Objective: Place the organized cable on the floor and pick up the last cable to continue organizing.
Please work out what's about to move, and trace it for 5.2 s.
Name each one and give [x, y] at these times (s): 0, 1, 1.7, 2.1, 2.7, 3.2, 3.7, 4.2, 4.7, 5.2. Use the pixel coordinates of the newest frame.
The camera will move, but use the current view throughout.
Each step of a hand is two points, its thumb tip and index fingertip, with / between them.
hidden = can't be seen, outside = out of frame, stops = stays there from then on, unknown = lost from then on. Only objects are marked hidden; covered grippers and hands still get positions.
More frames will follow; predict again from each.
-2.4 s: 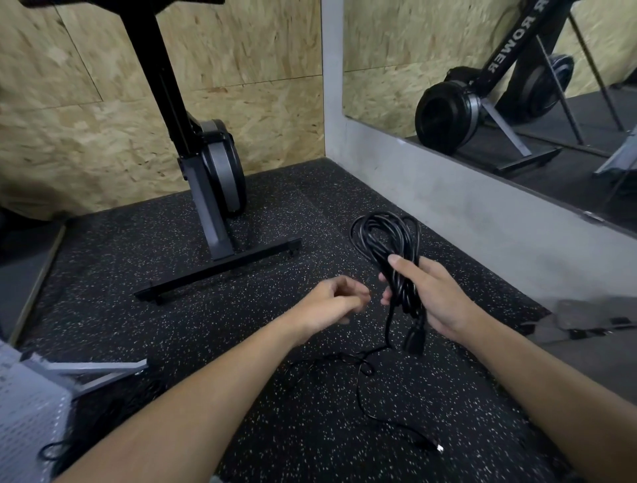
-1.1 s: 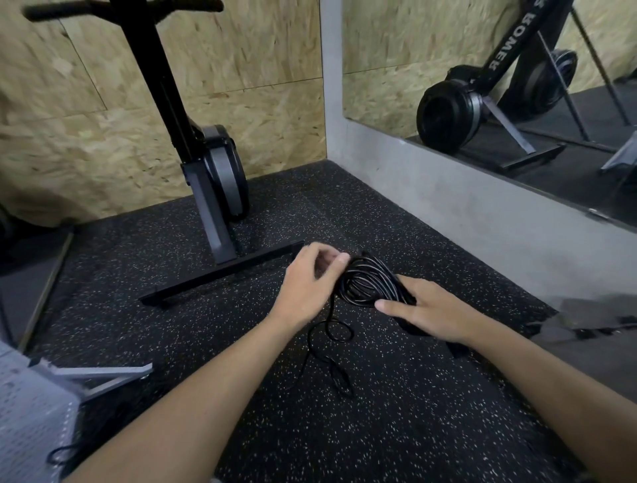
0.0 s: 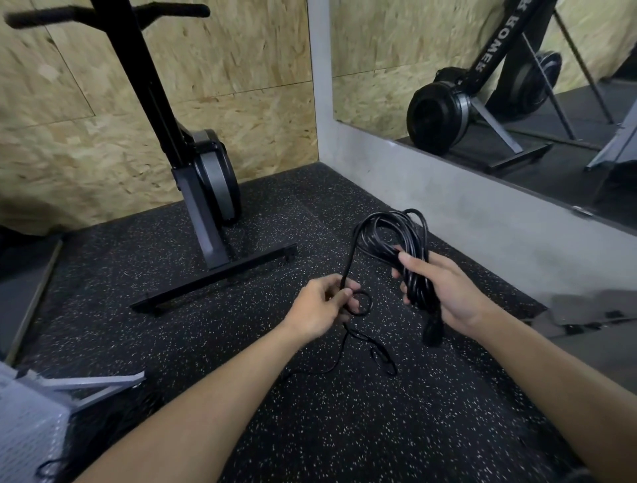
coiled black power cable: [401, 254] [387, 260] [424, 238] [406, 259] [373, 293] [400, 265] [383, 260] [400, 251] [402, 249] [413, 245]
left hand: [346, 289]/[355, 286] [377, 303]/[377, 314] [369, 318]/[374, 326] [363, 290]/[361, 292] [356, 276]/[339, 275] [337, 285]/[335, 285] [362, 275]/[366, 280] [351, 300]/[359, 297] [367, 327]/[376, 301] [372, 318]/[372, 322]
right hand: [399, 256]/[388, 252] [382, 258]/[373, 263] [412, 244]/[416, 240] [399, 271]/[409, 260] [369, 308]/[376, 310] [395, 266]/[386, 265] [376, 264]/[369, 261] [395, 247]/[389, 254] [399, 242]/[390, 255] [405, 242]/[402, 256]

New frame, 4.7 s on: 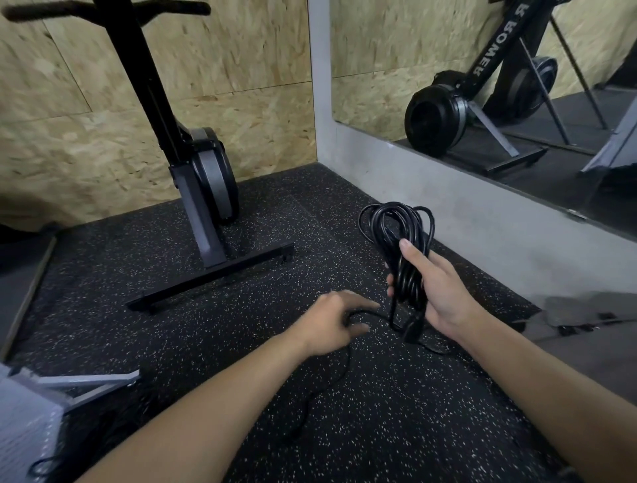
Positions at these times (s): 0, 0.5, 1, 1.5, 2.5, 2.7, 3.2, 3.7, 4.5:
coiled black power cable: [401, 249] [412, 246] [416, 238] [407, 254] [391, 278] [388, 276] [378, 293] [380, 282] [381, 273]
left hand: [365, 327]/[374, 301] [370, 317]/[370, 322] [353, 318]/[355, 316] [354, 311]/[359, 313] [331, 306]/[340, 288] [330, 293]/[331, 286] [325, 269]/[312, 296] [342, 285]/[342, 283] [360, 273]/[352, 296]
right hand: [399, 242]/[389, 255] [405, 243]/[401, 256] [406, 240]/[407, 247] [399, 262]/[410, 261] [384, 285]/[387, 288] [381, 280]/[385, 289] [375, 298]/[366, 296] [375, 284]/[373, 292] [372, 277]/[366, 272]

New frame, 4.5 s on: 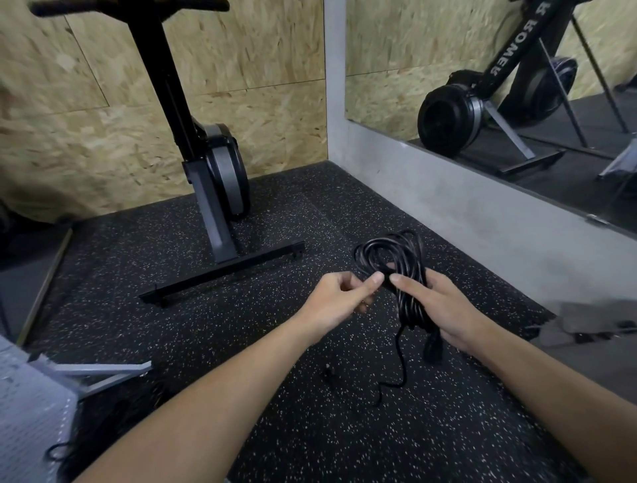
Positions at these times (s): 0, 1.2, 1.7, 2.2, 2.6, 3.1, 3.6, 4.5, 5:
coiled black power cable: [399, 273] [387, 304] [390, 287] [397, 284] [365, 352] [385, 281] [407, 272] [407, 295] [409, 296]
left hand: [378, 273]/[368, 296] [383, 296]/[368, 275] [346, 260]/[359, 273] [322, 245]/[333, 247] [356, 260]/[356, 258] [355, 299]/[349, 307] [415, 301]/[377, 317] [401, 325]/[431, 258] [405, 307]/[427, 258]
right hand: [390, 276]/[383, 271] [369, 326]/[371, 306] [387, 310]/[382, 294] [387, 298]/[387, 302] [378, 375]/[368, 364] [389, 307]/[399, 267] [408, 287]/[424, 250] [406, 301]/[416, 283] [400, 307]/[408, 290]

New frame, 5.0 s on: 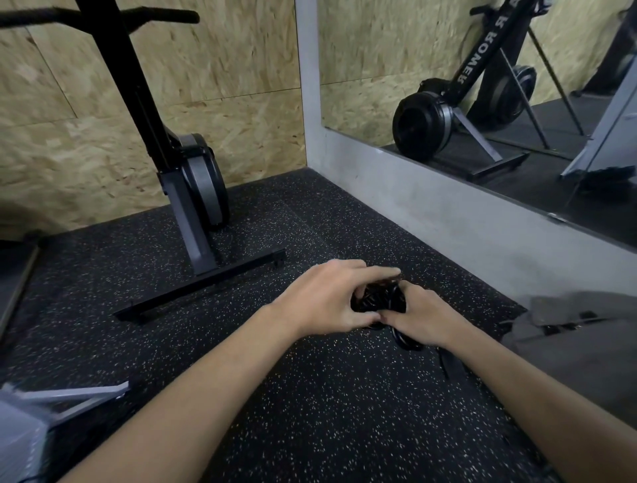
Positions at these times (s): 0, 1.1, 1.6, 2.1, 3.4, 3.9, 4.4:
coiled black power cable: [383, 301] [336, 356] [334, 353] [329, 344] [344, 296] [359, 282] [359, 311]
left hand: [378, 312]/[398, 264] [342, 317]/[332, 318] [336, 314]/[317, 323] [332, 307]/[325, 323] [330, 319]/[342, 335] [364, 312]/[361, 328] [347, 309]/[331, 321]
right hand: [376, 311]/[384, 295] [343, 373]/[340, 351] [345, 376]/[346, 338] [332, 363]/[334, 309] [360, 301]/[352, 268] [369, 289]/[372, 255] [348, 348]/[350, 284]

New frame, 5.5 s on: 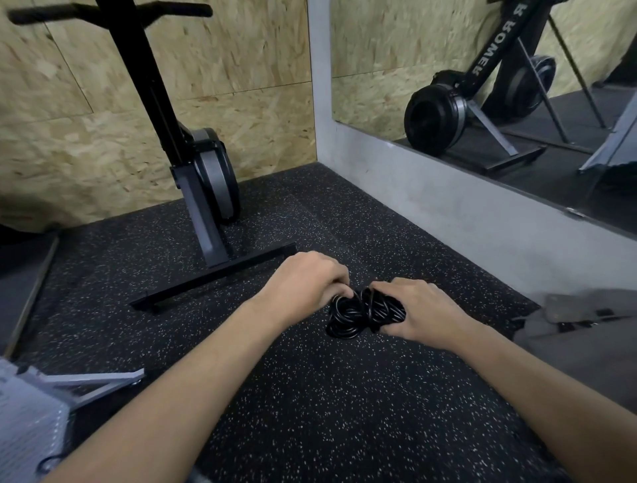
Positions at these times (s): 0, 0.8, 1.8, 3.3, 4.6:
coiled black power cable: [364, 312] [362, 320] [369, 316] [222, 298] [131, 320]
left hand: [353, 288]/[344, 287] [350, 290]/[362, 292] [355, 292]/[360, 290] [197, 306]/[202, 301] [117, 341]/[110, 286]
right hand: [375, 326]/[364, 286] [372, 338]/[362, 300] [380, 337]/[371, 304] [241, 310]/[226, 272] [153, 329]/[150, 299]

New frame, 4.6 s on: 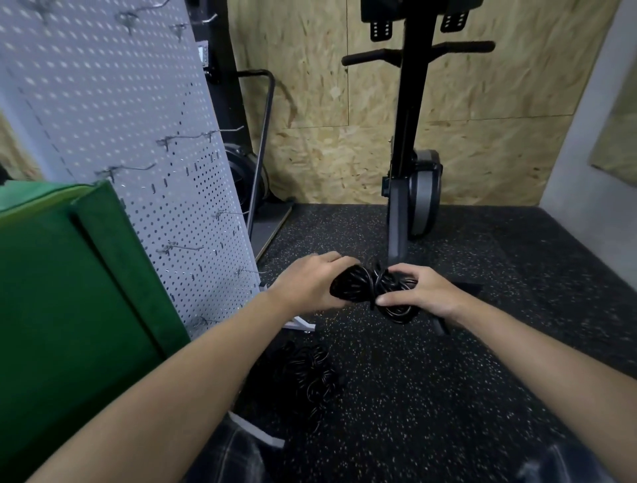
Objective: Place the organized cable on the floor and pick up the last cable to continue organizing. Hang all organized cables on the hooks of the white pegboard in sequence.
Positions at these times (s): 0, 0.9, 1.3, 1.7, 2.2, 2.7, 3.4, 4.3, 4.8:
coiled black power cable: [374, 290] [321, 291] [284, 272] [266, 276] [257, 276] stops
coiled black power cable: hidden hidden hidden hidden hidden hidden hidden [306, 344] [281, 311]
left hand: [349, 299]/[358, 259] [274, 278]/[275, 253] [247, 289]/[250, 260] [251, 284]/[240, 255] [248, 285]/[244, 260] [247, 284]/[243, 260] [286, 310]/[292, 301] [299, 357]/[302, 331] [266, 318]/[269, 274]
right hand: [378, 303]/[378, 279] [317, 310]/[325, 288] [278, 287]/[292, 270] [259, 293]/[272, 275] [254, 299]/[259, 284] [260, 305]/[269, 284] [313, 343]/[312, 317] [315, 366]/[305, 322] [279, 341]/[287, 302]

